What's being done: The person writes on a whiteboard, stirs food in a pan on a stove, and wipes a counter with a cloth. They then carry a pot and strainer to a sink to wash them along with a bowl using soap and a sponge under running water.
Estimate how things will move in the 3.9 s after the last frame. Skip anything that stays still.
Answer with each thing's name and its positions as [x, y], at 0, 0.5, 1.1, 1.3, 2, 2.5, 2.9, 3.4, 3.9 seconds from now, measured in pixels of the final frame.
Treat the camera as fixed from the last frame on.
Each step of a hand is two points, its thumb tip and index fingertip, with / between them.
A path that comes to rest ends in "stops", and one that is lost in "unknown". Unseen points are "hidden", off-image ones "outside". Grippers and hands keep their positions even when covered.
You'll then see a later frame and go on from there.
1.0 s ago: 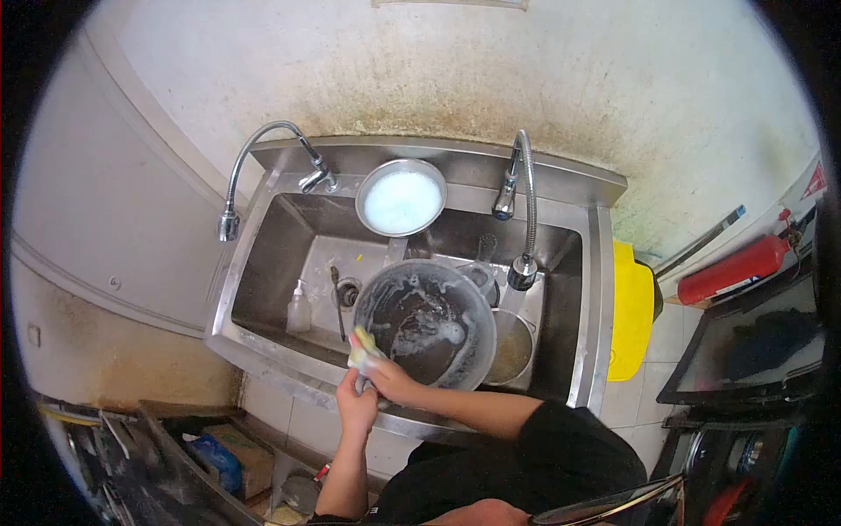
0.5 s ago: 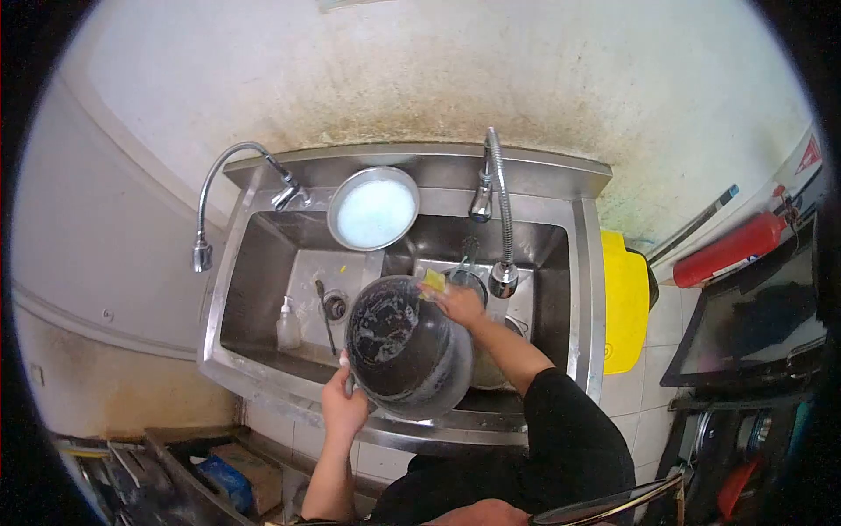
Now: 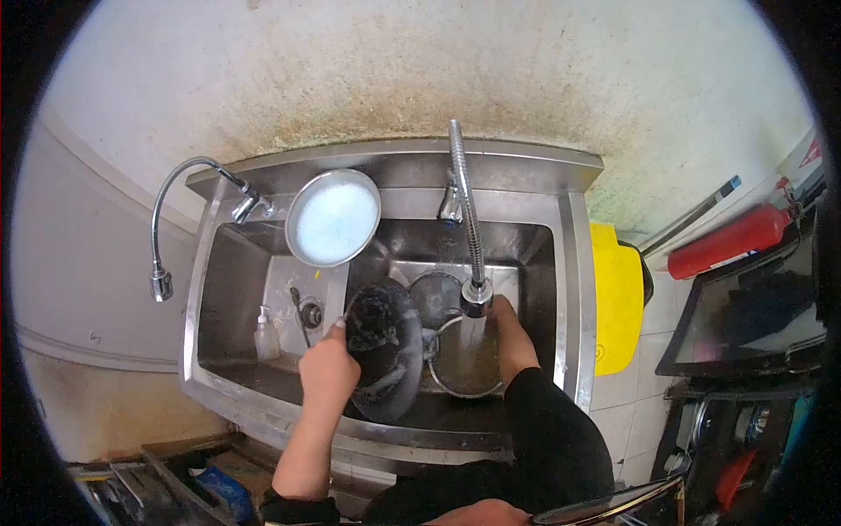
large dark metal pot: [382, 350] [405, 351] [414, 368] stops
yellow sponge: hidden hidden [492, 395] [517, 336] [428, 356] [419, 349] [415, 351] [409, 353] [455, 357]
mesh strainer with handle: [436, 297] [438, 277] [451, 324] [460, 327] [444, 367] [460, 375] [449, 365] [451, 349] [431, 349]
round metal-rimmed sieve: [468, 355] [492, 366] stops
left hand: [338, 357]/[336, 330] [356, 359]/[356, 335] [458, 338]/[476, 344] [449, 351]/[460, 358] [423, 388]/[424, 385] [438, 402]/[437, 402] [435, 397]/[438, 382] [431, 395]/[430, 376] [417, 382]/[412, 366]
right hand: [484, 308]/[491, 304] [474, 284]/[477, 282] [493, 397]/[491, 389] [501, 351]/[506, 343] [438, 366]/[431, 353] [437, 352]/[432, 338] [466, 319]/[467, 307] [416, 364]/[413, 353] [460, 364]/[462, 361]

